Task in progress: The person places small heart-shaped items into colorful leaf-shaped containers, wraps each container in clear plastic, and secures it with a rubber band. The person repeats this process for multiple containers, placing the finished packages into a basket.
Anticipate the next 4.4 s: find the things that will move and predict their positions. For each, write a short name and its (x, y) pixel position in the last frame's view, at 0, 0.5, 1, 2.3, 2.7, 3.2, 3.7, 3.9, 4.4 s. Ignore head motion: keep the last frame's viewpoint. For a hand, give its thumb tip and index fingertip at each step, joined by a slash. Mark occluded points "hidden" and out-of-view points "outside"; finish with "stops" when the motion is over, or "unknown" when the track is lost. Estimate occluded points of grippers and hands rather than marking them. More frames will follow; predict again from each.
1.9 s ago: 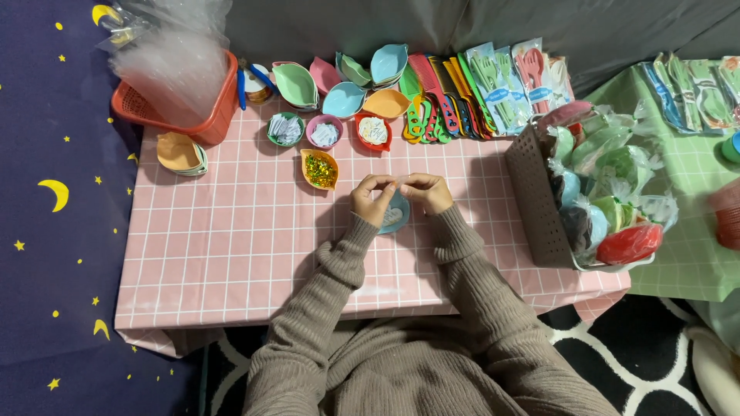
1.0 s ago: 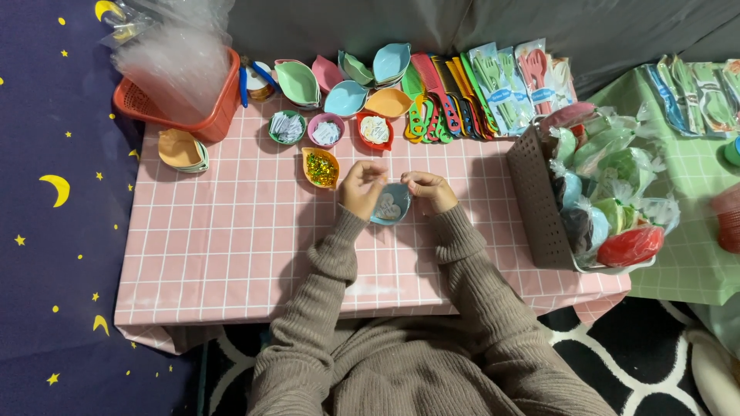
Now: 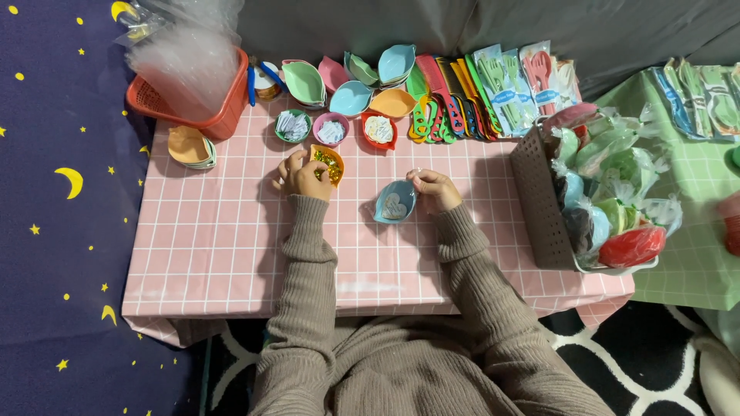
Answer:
blue leaf-shaped bowl in clear wrap: (395, 202) (394, 203) (386, 221) (380, 222) (387, 215) (383, 211) stops
gold twist tie: hidden (313, 151) (391, 186) (388, 192) (394, 190) hidden hidden hidden hidden
left hand: (325, 176)/(325, 172) (313, 157)/(312, 149) (392, 183)/(394, 182) (388, 192)/(390, 191) (389, 188)/(392, 186) (384, 181)/(386, 182) stops
right hand: (411, 177)/(409, 176) (410, 178)/(407, 178) (390, 200)/(389, 196) (390, 201)/(390, 199) (396, 193)/(396, 191) (392, 191)/(389, 186) stops

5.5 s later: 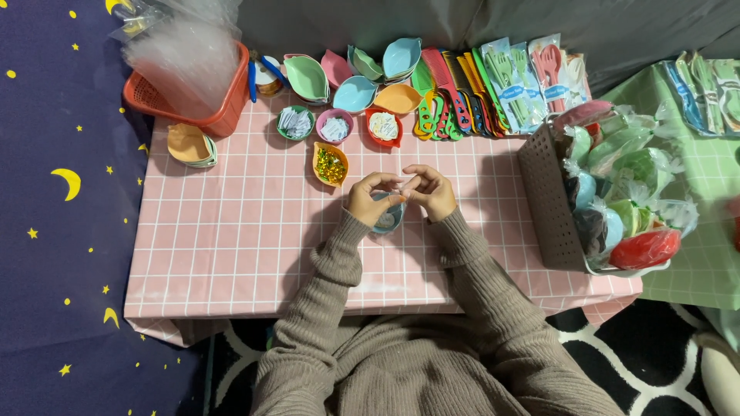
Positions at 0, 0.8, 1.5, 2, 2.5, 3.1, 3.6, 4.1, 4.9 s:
gold twist tie: (400, 192) (395, 194) (396, 186) (388, 183) (382, 180) (377, 175) (389, 181) (386, 184) hidden
left hand: (409, 199)/(404, 180) (405, 199)/(399, 189) (395, 187)/(394, 181) (388, 182)/(381, 173) (387, 179)/(382, 172) (374, 176)/(376, 169) (387, 176)/(388, 173) (388, 179)/(389, 177) (395, 197)/(398, 185)
right hand: (400, 193)/(406, 168) (397, 194)/(404, 165) (397, 189)/(413, 173) (395, 190)/(412, 165) (394, 194)/(409, 167) (391, 201)/(382, 178) (395, 183)/(391, 178) (381, 192)/(384, 188) (395, 182)/(397, 178)

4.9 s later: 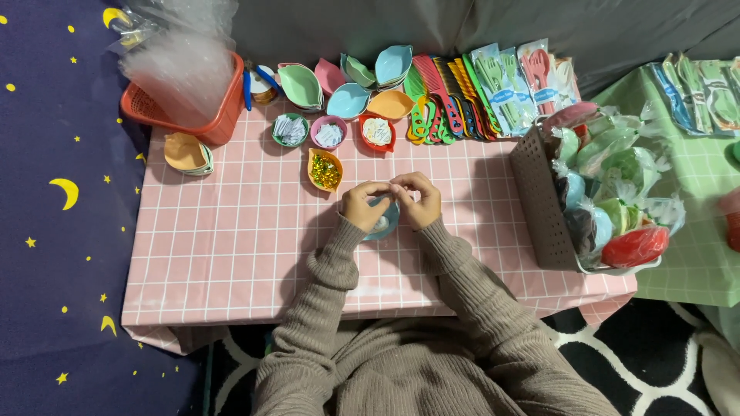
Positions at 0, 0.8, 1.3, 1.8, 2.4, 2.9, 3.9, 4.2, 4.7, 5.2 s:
blue leaf-shaped bowl in clear wrap: (382, 218) (395, 214) (387, 208) (388, 205) (445, 232) (618, 259) (602, 179) (586, 186) (584, 180) (584, 180)
left hand: (391, 200)/(393, 188) (404, 193)/(402, 193) (378, 177)/(376, 178) (382, 178)/(378, 181) (384, 177)/(389, 179) (390, 184)/(395, 186) (388, 185)/(393, 187) (389, 185)/(394, 188) (383, 185)/(389, 188) (374, 181)/(379, 182)
right hand: (389, 185)/(391, 181) (408, 179)/(410, 181) (415, 173)/(409, 161) (394, 192)/(397, 181) (456, 223)/(458, 208) (649, 257)/(655, 231) (626, 150)/(616, 139) (579, 175)/(582, 158) (652, 171)/(635, 167) (437, 203)/(441, 181)

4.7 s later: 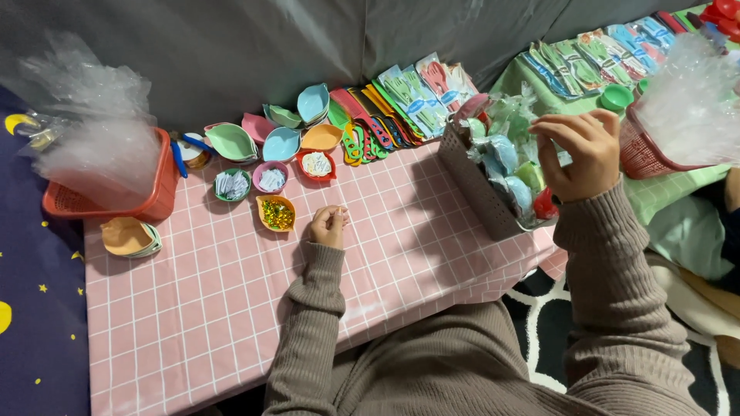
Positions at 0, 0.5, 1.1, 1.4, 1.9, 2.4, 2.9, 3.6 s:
empty clear plastic bag: hidden hidden hidden hidden (99, 177) (130, 188) (346, 229) (353, 234)
left hand: (338, 212)/(345, 212) (329, 210)/(334, 210) (208, 194)/(187, 189) (122, 178)/(74, 182) (96, 173)/(73, 179) (113, 181)/(111, 168) (328, 208)/(322, 181) (338, 212)/(339, 207)
right hand: (542, 132)/(530, 133) (391, 211)/(387, 190) (357, 215)/(356, 194) (356, 214)/(353, 195) (357, 216)/(354, 197) (356, 216)/(354, 204) (351, 197)/(346, 175) (349, 213)/(343, 206)

